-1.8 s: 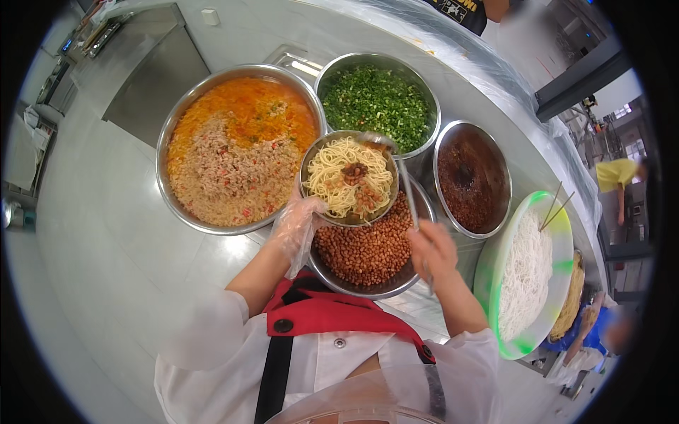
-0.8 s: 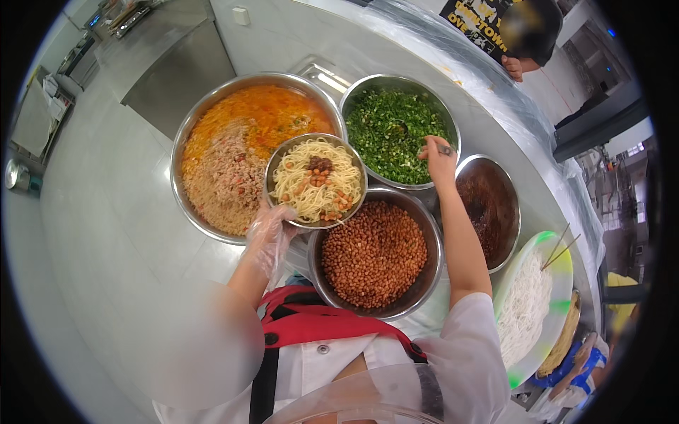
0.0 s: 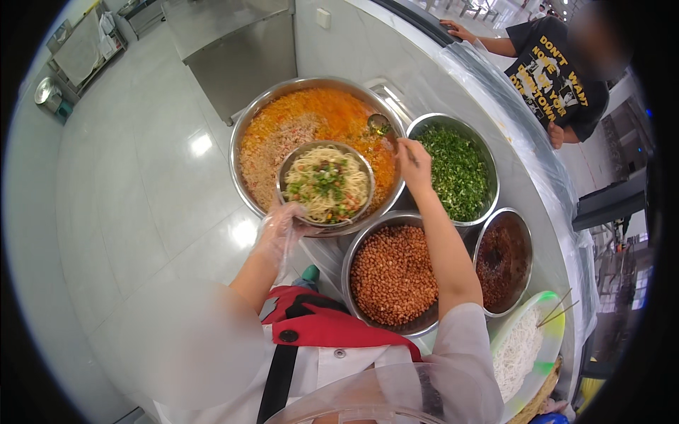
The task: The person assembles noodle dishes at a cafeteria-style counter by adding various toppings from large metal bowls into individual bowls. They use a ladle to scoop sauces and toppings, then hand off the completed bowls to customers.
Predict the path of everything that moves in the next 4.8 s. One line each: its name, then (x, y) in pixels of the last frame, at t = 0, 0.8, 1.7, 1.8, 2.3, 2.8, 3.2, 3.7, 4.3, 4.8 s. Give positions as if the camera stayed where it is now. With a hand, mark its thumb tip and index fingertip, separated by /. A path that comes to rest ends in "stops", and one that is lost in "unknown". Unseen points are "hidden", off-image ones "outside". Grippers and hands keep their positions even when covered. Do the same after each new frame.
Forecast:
metal ladle: (390, 136) (388, 138) (506, 251) (505, 263) (495, 260) (490, 264) (489, 263) (485, 275) (422, 278) (426, 282)
steel bowl of yellow noodles: (325, 184) (312, 167) (491, 104) (495, 95) (516, 85) hidden hidden hidden hidden hidden
left hand: (303, 213)/(296, 183) (292, 191)/(284, 166) (472, 106)/(472, 110) (478, 92)/(479, 94) (507, 70)/(494, 70) (466, 163)/(462, 168) (422, 183)/(421, 184) (382, 194)/(386, 195) (377, 201)/(379, 199) (377, 200)/(381, 198)
right hand: (401, 147)/(400, 141) (413, 139)/(405, 139) (520, 272)/(516, 267) (516, 281)/(514, 277) (495, 266)/(496, 263) (495, 272)/(492, 269) (495, 270)/(492, 268) (503, 292)/(499, 287) (424, 291)/(424, 287) (440, 290)/(434, 288)

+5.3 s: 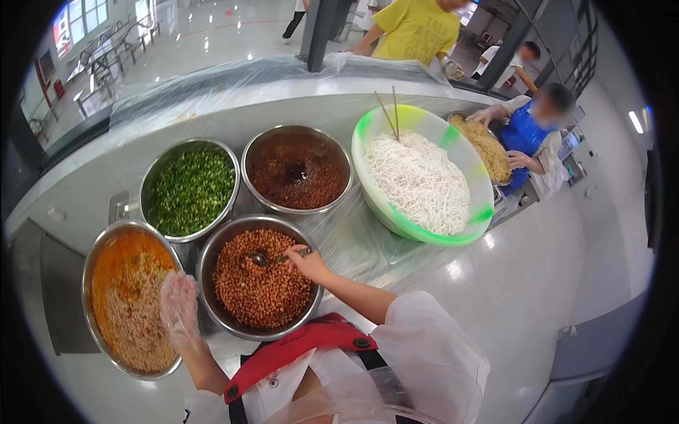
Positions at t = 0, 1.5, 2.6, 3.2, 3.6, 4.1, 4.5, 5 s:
left hand: (165, 282)/(173, 272) (169, 278)/(177, 270) (169, 280)/(177, 272) (167, 288)/(175, 276) (174, 290)/(180, 282) (169, 298)/(171, 290) (176, 303)/(173, 295) (177, 303)/(174, 296)
right hand: (289, 252)/(286, 254) (287, 253)/(285, 256) (285, 253)/(283, 256) (284, 252)/(282, 254) (297, 248)/(292, 251) (299, 242)/(295, 245) (289, 252)/(287, 254) (282, 254)/(281, 256)

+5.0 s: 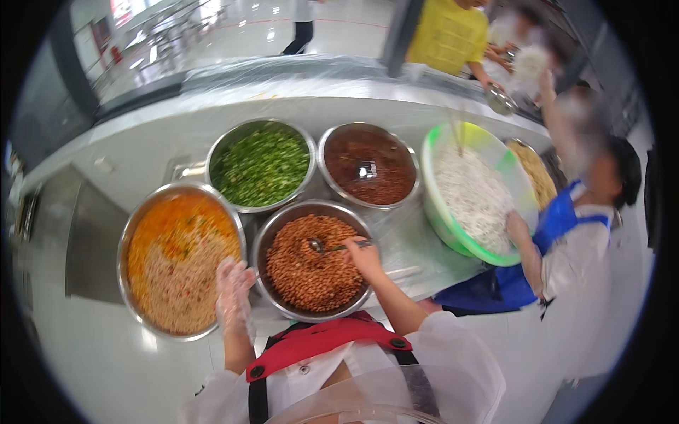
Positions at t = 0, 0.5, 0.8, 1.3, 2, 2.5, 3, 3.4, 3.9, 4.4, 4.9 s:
metal ladle: (333, 249) (344, 243) (347, 241) (344, 239) (348, 230) (350, 232) (349, 238) (349, 228) (328, 177) (328, 175) (324, 187)
steel bowl of white rice noodles: (501, 101) (501, 101) (501, 101) (501, 101) (501, 101) (501, 101) (501, 101) (225, 106) (207, 176) (231, 207) (282, 203)
left hand: (236, 268)/(231, 261) (255, 262)/(249, 254) (260, 261)/(253, 253) (259, 259)/(250, 253) (247, 195)/(245, 190) (248, 128)/(254, 135) (225, 85)/(221, 96) (216, 124)/(217, 116) (198, 207)/(188, 186) (221, 244)/(203, 223) (268, 238)/(254, 216)
right hand: (347, 241)/(344, 243) (357, 235)/(353, 238) (361, 234)/(356, 238) (360, 229)/(354, 233) (366, 218)/(361, 222) (368, 219)/(364, 223) (370, 223)/(366, 228) (373, 209)/(370, 214) (354, 151)/(349, 158) (352, 150)/(346, 158) (352, 193)/(345, 190)

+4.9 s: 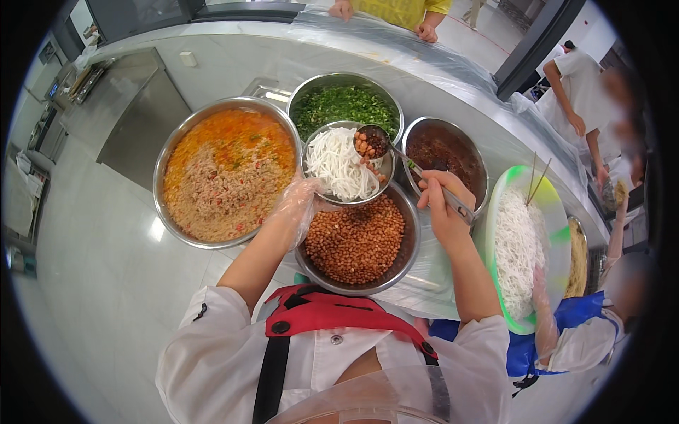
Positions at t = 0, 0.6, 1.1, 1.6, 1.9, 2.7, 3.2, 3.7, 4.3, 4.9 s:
metal ladle: (406, 162) (429, 158) (440, 191) (398, 136) (359, 147) (315, 122) (257, 159) (257, 142) (364, 108) (456, 196)
steel bowl of white rice noodles: (348, 162) (349, 168) (322, 169) (294, 154) (280, 159) (286, 154) (184, 218) (201, 203) (283, 124) (340, 22)
left hand: (325, 186)/(321, 160) (329, 191)/(323, 164) (310, 193)/(311, 173) (285, 183)/(277, 161) (272, 179)/(265, 164) (266, 185)/(255, 165) (181, 252)/(165, 235) (189, 240)/(176, 220) (263, 150)/(265, 129) (318, 26)/(319, 22)
right hand: (430, 181)/(424, 176) (469, 160)/(457, 158) (438, 219)/(437, 208) (412, 145)/(407, 143) (364, 149)/(363, 148) (348, 158)/(340, 153) (267, 164)/(265, 160) (276, 122)/(273, 126) (385, 140)/(381, 133) (479, 210)/(474, 208)

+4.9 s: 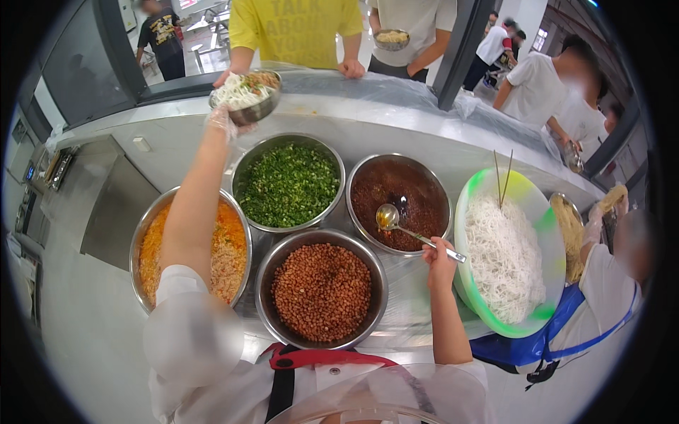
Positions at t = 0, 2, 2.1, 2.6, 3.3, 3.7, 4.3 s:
metal ladle: (412, 233) (417, 215) (417, 210) (321, 208) (287, 200) (331, 215) (337, 277)
steel bowl of yellow noodles: (392, 39) (299, 128) (301, 140) (309, 228) (297, 278) (281, 289) (277, 302)
left hand: (233, 102)/(235, 95) (299, 152)/(296, 137) (301, 166)/(298, 150) (290, 256)/(275, 232) (277, 308)/(261, 280) (264, 321)/(250, 295) (265, 332)/(249, 308)
right hand: (440, 240)/(434, 238) (436, 214)/(430, 215) (438, 210)/(432, 211) (350, 238)/(343, 234) (294, 195)/(293, 198) (353, 205)/(347, 208) (348, 278)/(345, 277)

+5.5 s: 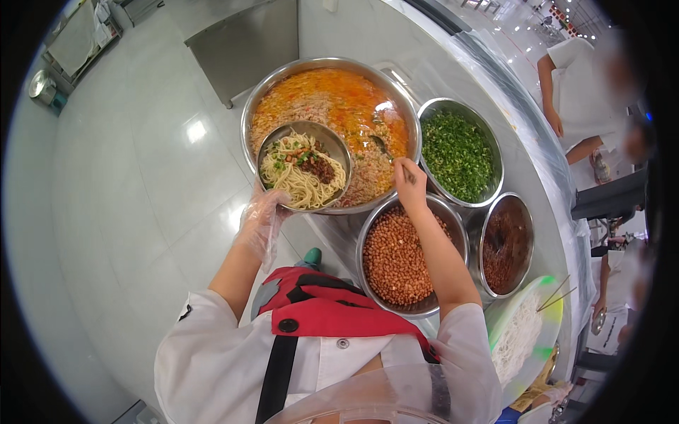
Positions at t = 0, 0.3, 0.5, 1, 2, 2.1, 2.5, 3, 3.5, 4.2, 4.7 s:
metal ladle: (390, 157) (403, 147) (406, 139) (495, 179) (500, 248) (498, 246) (494, 260) (492, 261) (492, 261) (500, 271) (532, 264)
steel bowl of yellow noodles: (304, 166) (307, 163) (328, 155) (423, 151) (511, 75) (514, 73) (540, 66) (540, 66) (540, 66) hidden hidden
steel bowl of yellow noodles: (601, 167) (601, 167) (601, 167) (601, 167) (601, 167) (601, 167) (601, 167) (601, 167) (601, 167) (547, 143) (486, 174)
left hand: (288, 200)/(277, 170) (291, 191)/(280, 161) (312, 182)/(296, 150) (402, 170)/(407, 147) (510, 81)/(505, 68) (515, 79)/(511, 67) (523, 99)/(506, 91) (538, 146)/(529, 141) (542, 148)/(531, 142) (557, 150)/(548, 144) (479, 190)/(477, 166)
right hand: (398, 164)/(396, 162) (427, 143)/(420, 143) (432, 151)/(426, 149) (489, 220)/(495, 210) (496, 257)/(498, 254) (494, 256)/(496, 253) (492, 270)/(493, 267) (498, 270)/(495, 267) (499, 270)/(494, 267) (511, 281)/(507, 279) (541, 277)/(538, 272)

